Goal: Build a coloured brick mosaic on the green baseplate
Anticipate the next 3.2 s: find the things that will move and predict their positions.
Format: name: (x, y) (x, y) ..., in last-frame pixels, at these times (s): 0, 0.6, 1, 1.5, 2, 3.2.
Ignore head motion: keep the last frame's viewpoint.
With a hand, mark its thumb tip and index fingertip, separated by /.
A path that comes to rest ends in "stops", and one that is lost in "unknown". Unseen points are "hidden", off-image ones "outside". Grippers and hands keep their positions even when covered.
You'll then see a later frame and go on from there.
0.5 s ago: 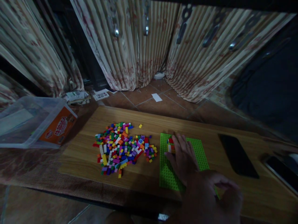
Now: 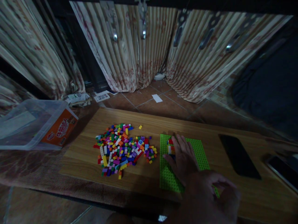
left hand: (233, 191)/(239, 190) (235, 195)/(240, 193) (234, 194)/(240, 192) (233, 193)/(240, 191) (233, 194)/(240, 193) (178, 158)/(173, 142)
right hand: (164, 153)/(172, 137) (165, 153)/(170, 138) (165, 153)/(170, 138) (165, 153)/(169, 138) (165, 153)/(170, 138) (189, 145)/(185, 141)

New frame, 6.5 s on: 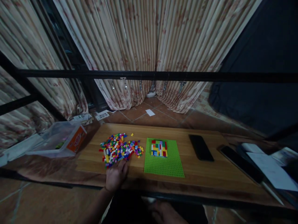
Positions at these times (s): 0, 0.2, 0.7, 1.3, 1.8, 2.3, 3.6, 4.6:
long red brick: (131, 155) (131, 155) (131, 155) (131, 157) (135, 160) stops
left hand: (126, 163)/(126, 165) (126, 164)/(127, 164) (126, 163)/(128, 161) (126, 165)/(128, 161) (127, 163)/(128, 161) (126, 164)/(128, 161) (128, 161)/(130, 158) (157, 146)/(160, 147)

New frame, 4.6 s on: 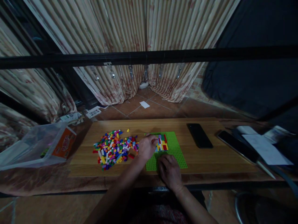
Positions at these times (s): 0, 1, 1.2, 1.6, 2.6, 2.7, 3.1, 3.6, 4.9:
left hand: (155, 141)/(158, 141) (158, 139)/(160, 139) (157, 138)/(159, 136) (159, 136)/(159, 134) stops
right hand: (160, 162)/(157, 161) (160, 162)/(157, 161) (160, 162)/(157, 162) (160, 162)/(158, 162) (161, 162)/(157, 162) (160, 163)/(157, 161) (160, 163)/(157, 162) (161, 162)/(157, 162) (191, 134)/(205, 132)

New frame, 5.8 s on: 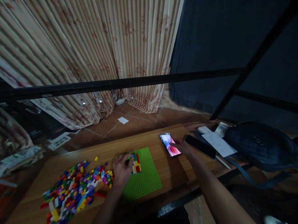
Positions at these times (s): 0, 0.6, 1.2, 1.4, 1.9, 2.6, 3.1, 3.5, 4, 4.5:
left hand: (132, 158)/(132, 156) (131, 158)/(132, 156) (130, 158)/(133, 157) (130, 159)/(132, 158) (125, 161)/(127, 157) (91, 207)/(96, 197) (97, 204)/(101, 195) (96, 204)/(100, 195) (97, 177)/(97, 173) (100, 177)/(103, 173)

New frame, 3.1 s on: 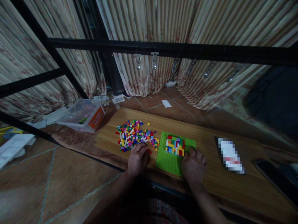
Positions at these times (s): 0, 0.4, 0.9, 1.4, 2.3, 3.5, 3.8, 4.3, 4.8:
small purple brick: hidden hidden hidden hidden hidden (172, 141) (176, 142) (177, 143) (179, 140)
left hand: (147, 152)/(150, 148) (147, 151)/(150, 147) (150, 135)/(150, 132) (154, 136)/(156, 135) (149, 145)/(152, 143) (170, 139)/(172, 140) (177, 141)/(178, 141) stops

